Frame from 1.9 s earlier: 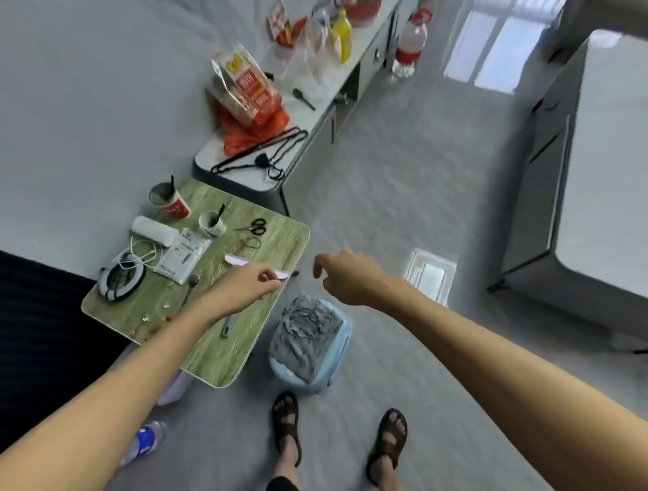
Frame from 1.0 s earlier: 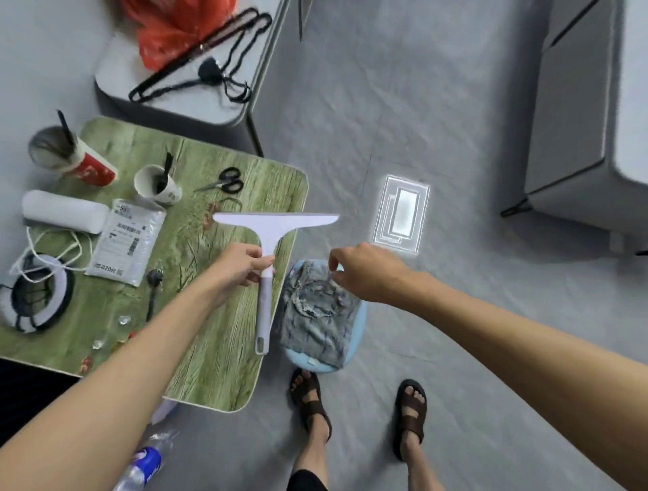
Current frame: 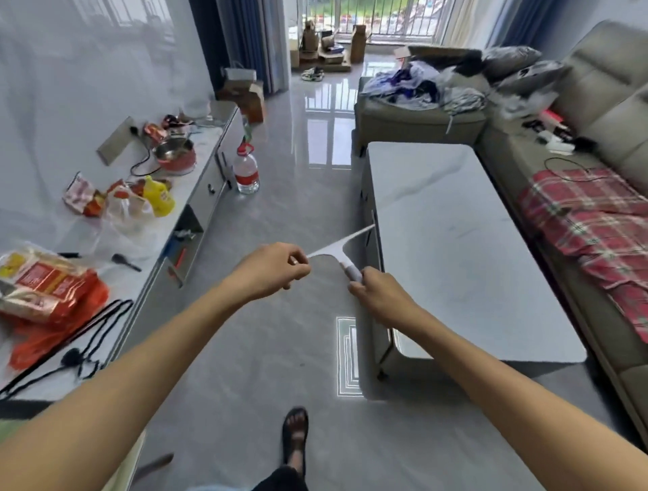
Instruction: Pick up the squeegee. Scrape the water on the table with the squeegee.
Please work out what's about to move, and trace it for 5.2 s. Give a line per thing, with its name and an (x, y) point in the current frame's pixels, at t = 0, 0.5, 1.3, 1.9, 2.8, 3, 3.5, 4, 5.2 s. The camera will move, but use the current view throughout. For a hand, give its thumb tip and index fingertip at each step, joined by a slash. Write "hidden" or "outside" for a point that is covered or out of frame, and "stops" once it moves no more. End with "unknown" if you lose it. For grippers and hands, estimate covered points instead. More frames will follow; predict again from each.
white squeegee with gray handle: (343, 258) (404, 169) (414, 105) (448, 114) (467, 130) (461, 137) (475, 139) (452, 142) (450, 135)
left hand: (312, 264)/(309, 266) (361, 155)/(358, 154) (387, 77)/(386, 78) (421, 100)/(422, 101) (422, 146)/(426, 148) (422, 146)/(425, 149) (421, 146)/(424, 149) (422, 141)/(425, 144) (405, 132)/(407, 134)
right hand: (356, 278)/(364, 285) (409, 177)/(413, 189) (414, 106)/(412, 112) (448, 115)/(447, 117) (466, 134)/(462, 133) (459, 140)/(460, 141) (472, 144)/(470, 139) (451, 144)/(449, 143) (444, 137)/(449, 138)

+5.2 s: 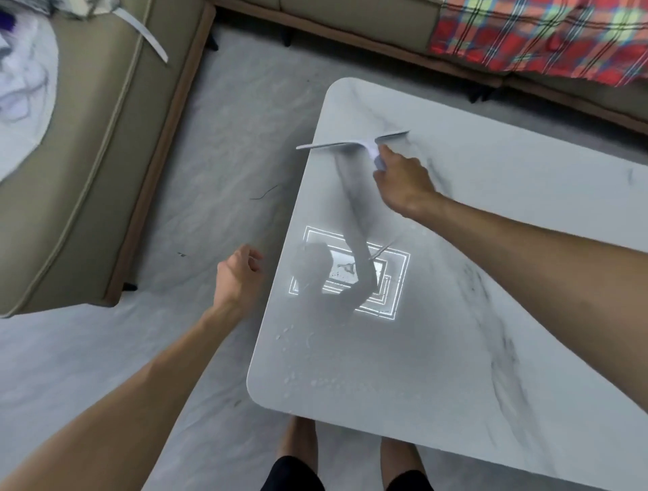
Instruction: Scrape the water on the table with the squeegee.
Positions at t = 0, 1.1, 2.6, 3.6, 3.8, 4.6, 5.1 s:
white squeegee with gray handle: (371, 147) (328, 326) (286, 425) (297, 410) (351, 362) (387, 444) (511, 395)
left hand: (252, 270)/(260, 262) (255, 330)/(256, 310) (258, 417)/(248, 386) (257, 406)/(255, 396) (291, 396)/(279, 377) (328, 415)/(329, 405) (339, 404)/(337, 400)
right hand: (379, 178)/(375, 156) (363, 332)/(339, 321) (324, 420)/(305, 407) (327, 397)/(314, 384) (386, 358)/(370, 346) (424, 434)/(407, 423) (551, 392)/(529, 375)

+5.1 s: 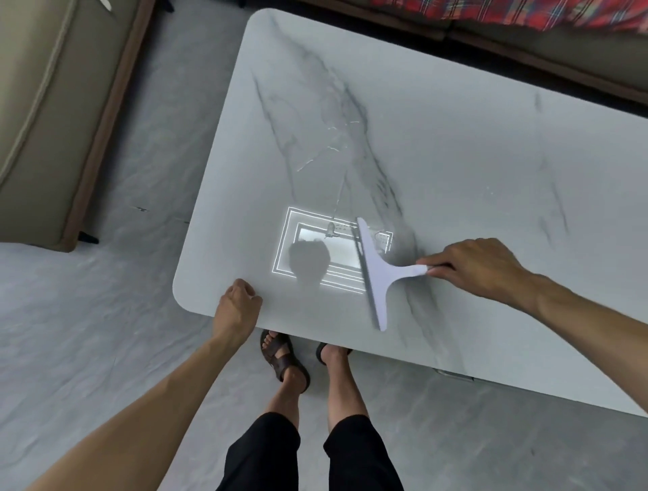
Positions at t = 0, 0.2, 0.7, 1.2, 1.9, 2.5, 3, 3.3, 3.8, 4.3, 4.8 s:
white squeegee with gray handle: (395, 272) (298, 303) (216, 278) (422, 202) (224, 210) (425, 176) (302, 9) (298, 40) (459, 110) (470, 101) (529, 70)
left hand: (252, 298)/(251, 295) (211, 297)/(213, 300) (192, 297)/(185, 291) (300, 234)/(298, 226) (191, 220)/(179, 207) (311, 185)/(275, 147) (314, 188)/(272, 145) (314, 187)/(272, 144) (315, 181)/(286, 139) (366, 190)/(356, 151) (362, 185)/(356, 151)
right hand: (427, 265)/(411, 254) (323, 295)/(312, 288) (248, 264)/(241, 263) (453, 195)/(440, 186) (249, 196)/(241, 198) (460, 182)/(452, 181) (325, 28)/(324, 38) (333, 53)/(322, 48) (492, 126)/(484, 113) (491, 130)/(488, 117) (537, 85)/(528, 95)

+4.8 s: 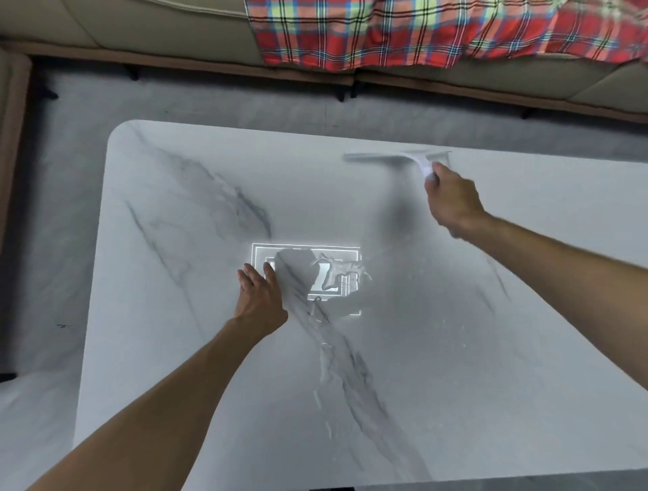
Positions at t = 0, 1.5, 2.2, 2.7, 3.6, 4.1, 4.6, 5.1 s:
white squeegee with gray handle: (420, 159) (398, 314) (250, 487) (327, 381) outside (150, 462) (393, 403) (445, 431)
left hand: (273, 305)/(261, 262) (252, 360)/(237, 332) (175, 466)/(186, 451) (264, 440)/(255, 409) outside outside/(107, 485) (284, 470)/(278, 429) (297, 484)/(289, 456)
right hand: (431, 176)/(426, 182) (437, 342)/(422, 315) (283, 477)/(287, 467) (362, 384)/(351, 372) outside (188, 451)/(190, 441) (433, 423)/(422, 409) (478, 448)/(463, 428)

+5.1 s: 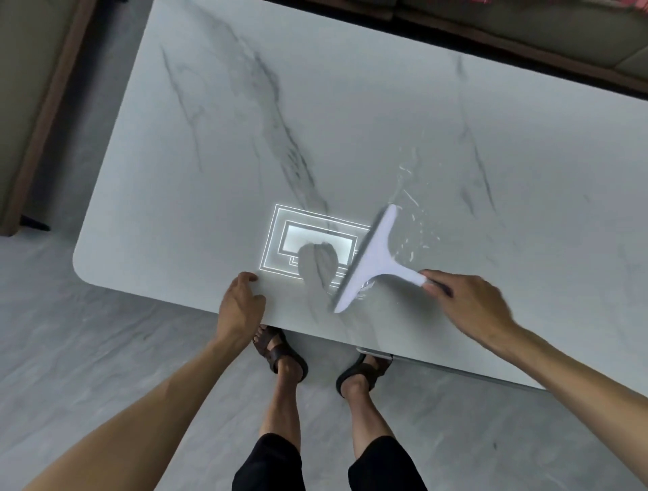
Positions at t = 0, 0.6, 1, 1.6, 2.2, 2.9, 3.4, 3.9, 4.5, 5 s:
white squeegee with gray handle: (393, 267) (299, 312) (412, 305) (429, 316) (437, 362) (518, 305) (368, 336) (507, 216) (482, 38) (507, 101)
left hand: (253, 299)/(252, 280) (256, 323)/(254, 305) (291, 321)/(290, 304) (364, 340)/(361, 320) (361, 337)/(360, 322) (371, 338)/(366, 328) (315, 328)/(310, 318) (391, 254)/(383, 245) (404, 212)/(358, 172) (402, 211)/(356, 170)
right hand: (418, 283)/(409, 269) (333, 307)/(334, 312) (443, 310)/(432, 302) (467, 312)/(451, 304) (463, 352)/(447, 345) (558, 296)/(550, 298) (391, 319)/(382, 316) (543, 208)/(527, 208) (501, 48)/(487, 56) (538, 126)/(528, 112)

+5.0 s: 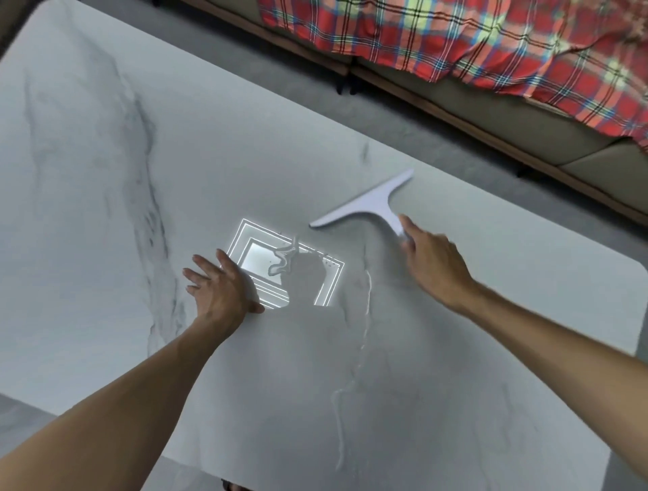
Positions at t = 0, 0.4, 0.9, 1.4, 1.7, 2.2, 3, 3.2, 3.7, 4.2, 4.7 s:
white squeegee with gray handle: (385, 210) (423, 220) (306, 222) (412, 244) (374, 164) (366, 341) outside (262, 488) (455, 472) outside outside
left hand: (263, 305)/(216, 249) (256, 308)/(216, 256) (221, 324)/(213, 296) (237, 317)/(217, 284) (230, 319)/(215, 284) (225, 332)/(219, 301) (180, 460)/(179, 416) (211, 475)/(210, 426) (296, 484)/(296, 444) outside/(294, 465) outside/(331, 477)
right hand: (411, 246)/(407, 226) (428, 235)/(424, 228) (332, 247)/(322, 224) (432, 259)/(424, 251) (373, 180)/(366, 178) (411, 376)/(389, 343) outside/(252, 477) outside/(291, 470) outside/(475, 473) outside outside

